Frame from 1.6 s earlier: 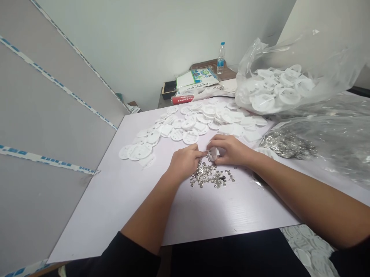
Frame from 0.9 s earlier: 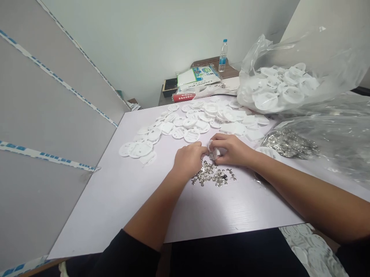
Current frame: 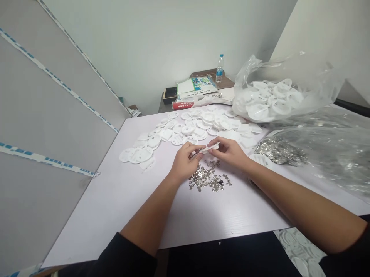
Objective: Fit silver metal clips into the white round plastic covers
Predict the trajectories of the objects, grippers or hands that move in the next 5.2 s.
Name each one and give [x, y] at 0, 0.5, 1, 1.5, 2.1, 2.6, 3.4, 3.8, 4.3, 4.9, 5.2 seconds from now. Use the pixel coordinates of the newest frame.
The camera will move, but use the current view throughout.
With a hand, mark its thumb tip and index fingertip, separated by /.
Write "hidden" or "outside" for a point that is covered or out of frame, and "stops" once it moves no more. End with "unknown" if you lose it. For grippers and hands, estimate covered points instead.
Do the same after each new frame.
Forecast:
white round plastic cover: [209, 148] [210, 155] [210, 153] [261, 90] hidden hidden hidden hidden hidden hidden hidden
white round plastic cover: hidden hidden hidden hidden [223, 136] [224, 138] [213, 154] [214, 154] [212, 156] [210, 150] [215, 146]
thin dark metal tool: [195, 152] [195, 149] [193, 151] [187, 151] [191, 149] [200, 159] [218, 178] [205, 162] [196, 154] [189, 149] [191, 150]
small silver metal clip: hidden hidden hidden hidden hidden hidden hidden [213, 164] [202, 154] [199, 149] [200, 149]
left hand: [203, 154]/[205, 149] [206, 152]/[203, 158] [203, 149]/[202, 155] [194, 146]/[197, 150] [192, 149]/[193, 155] [201, 162]/[206, 163] [221, 182]/[222, 184] [211, 163]/[212, 165] [201, 154]/[203, 157] [199, 150]/[199, 149] [200, 151]/[200, 147]
right hand: [208, 152]/[209, 149] [207, 149]/[217, 161] [208, 146]/[217, 159] [271, 82]/[266, 87] [223, 142]/[221, 134] [225, 130]/[224, 136] [213, 146]/[217, 151] [214, 144]/[217, 149] [212, 147]/[214, 151] [211, 150]/[221, 147] [211, 150]/[215, 135]

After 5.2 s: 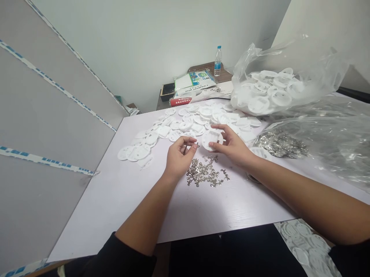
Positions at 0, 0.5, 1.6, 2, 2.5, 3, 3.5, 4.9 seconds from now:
white round plastic cover: [212, 141] [212, 147] [210, 150] stops
thin dark metal tool: [187, 146] [189, 149] [190, 151] [197, 152] [203, 153] hidden hidden hidden
left hand: [197, 146]/[196, 142] [200, 150]/[200, 149] [203, 150]/[200, 148] [196, 150]/[200, 147] [199, 154]/[206, 153] [196, 156]/[202, 157] stops
right hand: [207, 145]/[212, 130] [209, 144]/[216, 141] [206, 148]/[205, 139] [206, 161]/[203, 145] [210, 159]/[203, 148] [210, 158]/[204, 151] [211, 158]/[209, 151] [210, 159]/[208, 152]

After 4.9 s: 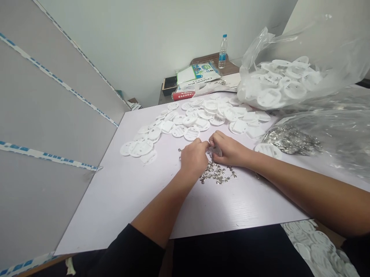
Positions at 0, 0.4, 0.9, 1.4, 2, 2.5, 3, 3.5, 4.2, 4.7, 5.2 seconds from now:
white round plastic cover: [216, 149] [216, 150] [218, 145] [219, 140] [221, 143] [220, 144] [222, 143] [221, 144] [221, 142] [216, 141] [215, 141]
thin dark metal tool: hidden hidden [206, 145] [199, 144] [203, 140] [211, 144] [212, 144] [212, 145] [211, 142] [203, 142] [195, 139]
left hand: [201, 150]/[207, 151] [202, 152]/[207, 152] [204, 145]/[208, 143] [208, 145]/[210, 142] [197, 144]/[202, 140] [202, 150]/[212, 143] [202, 151]/[211, 144] [202, 150]/[210, 149] [204, 148]/[210, 144] [210, 145]/[212, 144] [213, 143]/[209, 146]
right hand: [216, 155]/[213, 148] [217, 156]/[214, 149] [215, 151]/[214, 141] [211, 143]/[215, 135] [220, 149]/[212, 138] [219, 148]/[212, 141] [220, 147]/[217, 142] [219, 148]/[217, 143] [216, 146]/[217, 140] [216, 129]/[214, 138] [216, 132]/[214, 147]

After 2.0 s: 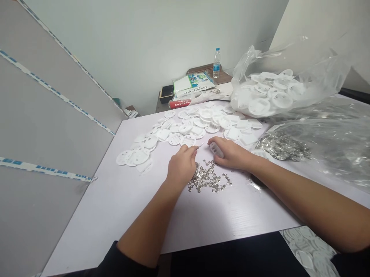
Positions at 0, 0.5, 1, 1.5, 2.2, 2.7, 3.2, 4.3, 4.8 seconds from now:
white round plastic cover: [216, 151] [216, 152] [217, 151] [216, 151] [217, 150] [211, 150] [210, 150] [219, 140] [219, 141]
thin dark metal tool: [199, 148] [207, 152] [208, 151] [208, 152] [207, 150] [199, 151] [191, 148] [201, 157] [215, 167]
left hand: [193, 152]/[198, 148] [199, 158]/[208, 151] [198, 159]/[208, 152] [199, 158]/[207, 157] [200, 156]/[206, 152] [206, 154]/[208, 152] [208, 153]/[204, 154] [207, 159]/[210, 157] [210, 172]/[211, 176]
right hand: [216, 157]/[208, 146] [215, 155]/[208, 149] [216, 155]/[213, 150] [215, 155]/[213, 151] [212, 154]/[212, 148] [210, 138]/[209, 146] [211, 142]/[209, 156] [217, 134]/[221, 146] [216, 134]/[220, 145]

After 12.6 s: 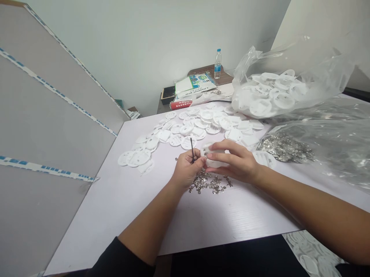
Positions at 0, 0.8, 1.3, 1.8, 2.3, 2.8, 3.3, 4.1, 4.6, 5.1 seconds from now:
thin dark metal tool: [193, 149] [201, 153] [206, 161] [208, 161] [208, 160] [210, 159] [210, 158] [202, 156] [195, 149] [200, 152]
left hand: [207, 156]/[199, 161] [209, 157]/[206, 162] [202, 161]/[207, 161] [201, 160]/[207, 161] [200, 160]/[205, 164] [193, 168]/[200, 169] [194, 168]/[203, 169] [211, 157]/[211, 155] [206, 152]/[200, 154] [211, 157]/[206, 160]
right hand: [208, 169]/[206, 157] [207, 165]/[207, 152] [212, 164]/[211, 155] [214, 164]/[213, 156] [215, 164]/[213, 156] [214, 163]/[214, 156] [213, 163]/[215, 155] [206, 146]/[212, 147] [210, 145]/[212, 159] [210, 155]/[207, 152]

